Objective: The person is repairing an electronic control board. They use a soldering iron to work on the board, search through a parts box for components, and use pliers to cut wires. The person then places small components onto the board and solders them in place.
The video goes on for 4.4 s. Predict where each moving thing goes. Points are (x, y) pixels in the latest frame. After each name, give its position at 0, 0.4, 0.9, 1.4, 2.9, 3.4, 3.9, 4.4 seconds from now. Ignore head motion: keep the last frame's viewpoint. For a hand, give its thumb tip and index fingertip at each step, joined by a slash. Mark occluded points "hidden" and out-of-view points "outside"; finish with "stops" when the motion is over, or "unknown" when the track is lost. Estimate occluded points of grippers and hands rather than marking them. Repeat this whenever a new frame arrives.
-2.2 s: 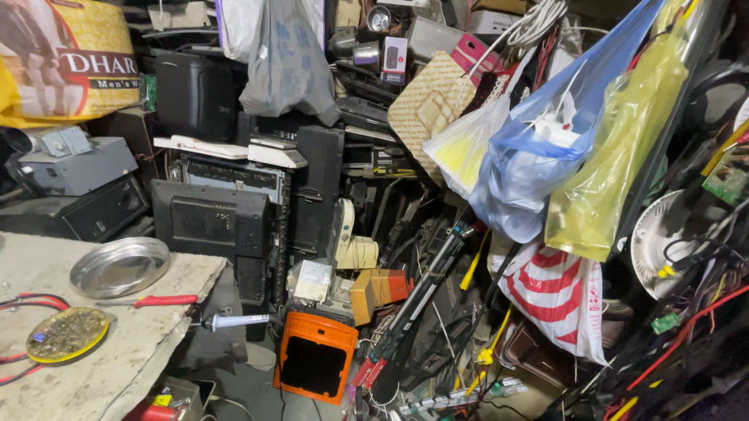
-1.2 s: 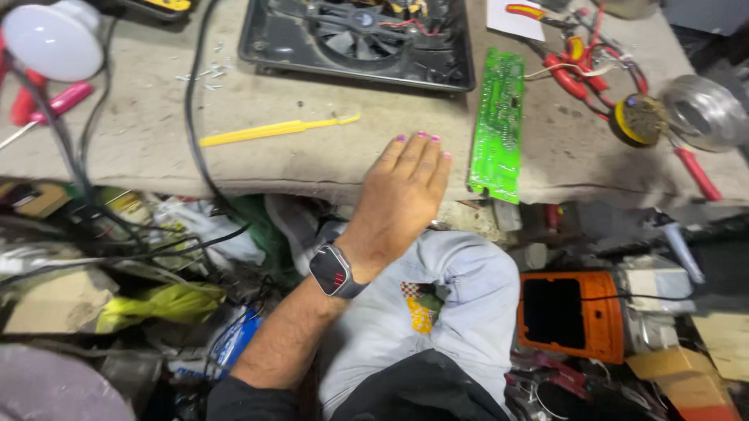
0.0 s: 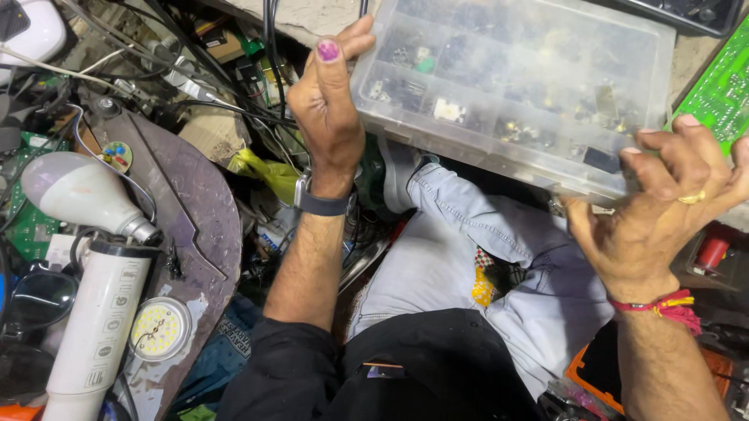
large clear compartment box of transistors and chips: (509, 88) (509, 73) (517, 66) (511, 72) (507, 60) (504, 19) (493, 7) (503, 1)
left hand: (332, 54)/(368, 37) (327, 27)/(367, 16) (430, 128)/(401, 60) (408, 110)/(413, 72) (405, 64)/outside (423, 21)/outside (390, 4)/outside outside
right hand: (568, 188)/(630, 156) (534, 187)/(614, 146) (559, 188)/(603, 165) (568, 183)/(530, 154) (640, 143)/(666, 96) (605, 183)/(604, 152) (582, 184)/(544, 164) (586, 162)/(540, 145)

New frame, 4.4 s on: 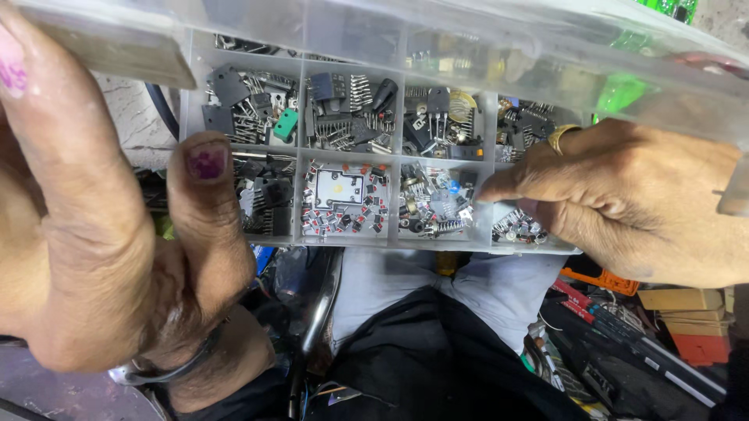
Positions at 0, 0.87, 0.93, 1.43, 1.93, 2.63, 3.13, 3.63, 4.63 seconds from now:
large clear compartment box of transistors and chips: (386, 134) (397, 143) (382, 151) (376, 166) (397, 153) (392, 131) (450, 224) outside outside
left hand: (175, 130)/(50, 28) (172, 133)/(126, 34) (162, 132)/(99, 22) (175, 180)/(139, 93) (166, 217)/(21, 189) (256, 251)/(182, 226) (224, 318)/(180, 355) outside outside
right hand: (532, 218)/(476, 206) (591, 190)/(547, 185) (587, 174)/(552, 166) (585, 173)/(575, 153) (654, 274)/outside (527, 238)/(550, 224) (619, 271)/(709, 254) outside outside

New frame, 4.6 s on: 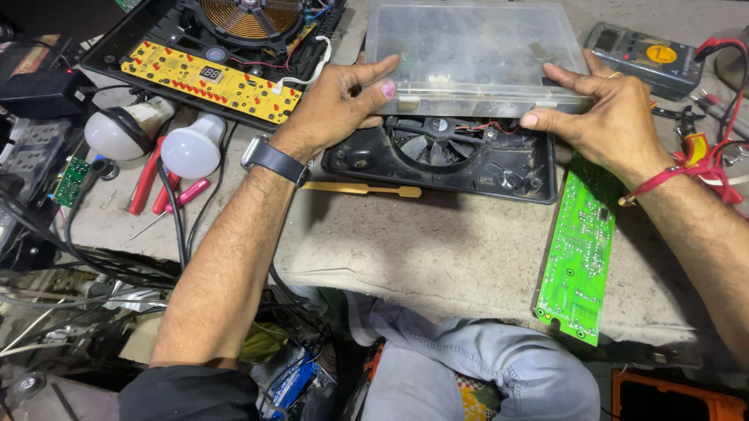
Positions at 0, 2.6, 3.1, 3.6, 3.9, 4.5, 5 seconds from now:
large clear compartment box of transistors and chips: (474, 58) hidden hidden hidden (477, 93) stops
clear compartment box of mixed colourful parts: hidden hidden hidden hidden hidden outside (590, 293)
open black induction cooker base with fan: (442, 140) (442, 140) (442, 140) (442, 140) (442, 140) (468, 128) (511, 145)

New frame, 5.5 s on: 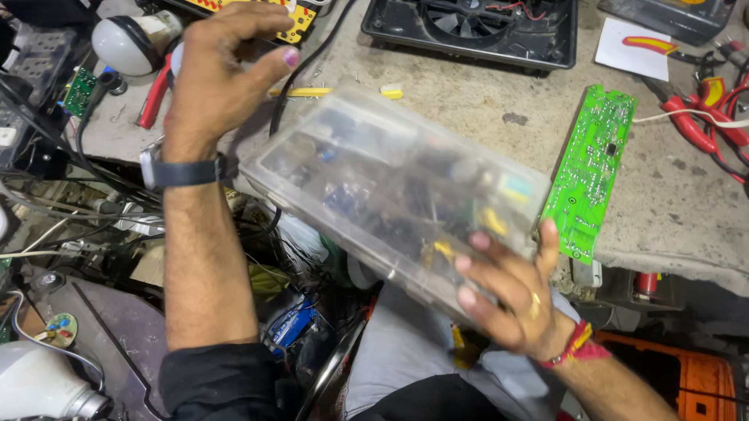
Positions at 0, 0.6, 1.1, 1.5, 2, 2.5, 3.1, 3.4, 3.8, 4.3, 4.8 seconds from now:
clear compartment box of mixed colourful parts: (392, 199) (397, 146) (405, 146) (405, 147) (399, 154) (397, 147) (395, 139) (397, 142) (404, 154) (401, 148) (401, 143)
small plastic bag with blue module: hidden hidden hidden hidden (350, 197) (360, 192) (377, 201) (378, 203) (387, 152) (376, 96) (376, 96)
left hand: (300, 70)/(294, 32) (328, 212)/(333, 176) (356, 218)/(348, 199) (341, 197)/(344, 189) (266, 164)/(258, 117) (303, 76)/(294, 87) (324, 102)/(315, 79) (339, 105)/(337, 65) (331, 89)/(330, 82) (315, 79)/(321, 93) (331, 90)/(327, 64)
right hand: (478, 297)/(470, 288) (456, 234)/(472, 203) (468, 230)/(473, 186) (476, 228)/(460, 202) (535, 106)/(534, 95) (417, 188)/(366, 187) (432, 193)/(368, 192) (423, 202)/(365, 201) (398, 168)/(376, 137) (387, 150)/(390, 135) (398, 186)/(416, 179)

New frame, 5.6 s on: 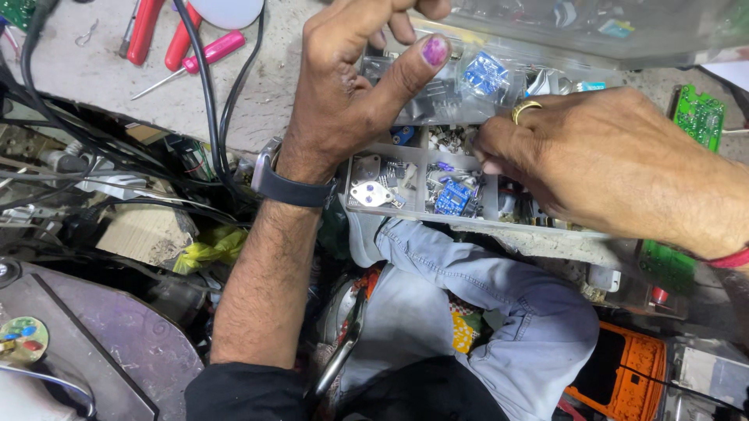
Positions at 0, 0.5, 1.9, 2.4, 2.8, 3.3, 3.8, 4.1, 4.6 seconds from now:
clear compartment box of mixed colourful parts: (491, 134) (484, 154) stops
small black electronic component: hidden (476, 98) hidden hidden hidden hidden (417, 72) (348, 69) hidden
small black electronic component: hidden hidden hidden hidden hidden (478, 154) outside outside outside
left hand: (445, 54)/(428, 17) (464, 122)/(479, 80) (455, 64)/(439, 60) (452, 63)/(435, 64) (450, 64)/(430, 67) (447, 66)/(436, 65) (416, 75)/(399, 90) (349, 82)/(343, 90) (353, 131)/(349, 128)
right hand: (507, 169)/(502, 153) (479, 104)/(504, 81) (475, 160)/(474, 158) (454, 187)/(448, 170) (464, 180)/(469, 165) (487, 154)/(476, 153) outside/(732, 179) outside outside

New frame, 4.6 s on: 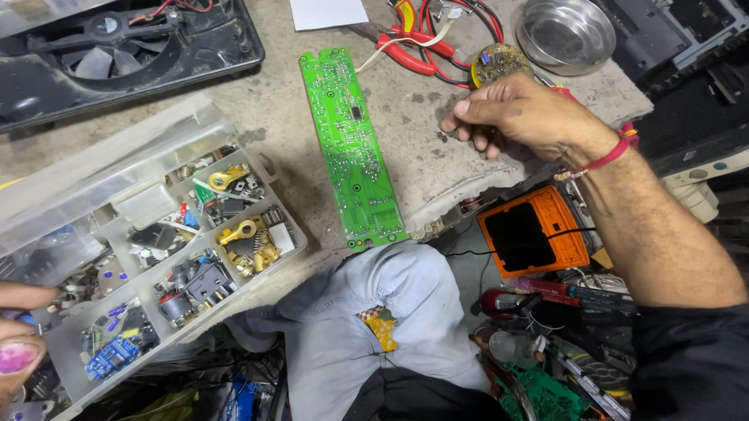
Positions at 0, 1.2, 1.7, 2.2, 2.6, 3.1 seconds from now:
clear compartment box of mixed colourful parts: (146, 263) (146, 263) (152, 250) (191, 225) stops
left hand: (58, 301)/(60, 298) (111, 316)/(113, 293) (21, 330)/(28, 283) (104, 295)/(118, 267) (124, 288)/(149, 267) (130, 304)/(111, 284)
right hand: (458, 111)/(450, 130) (381, 230)/(380, 218) unknown

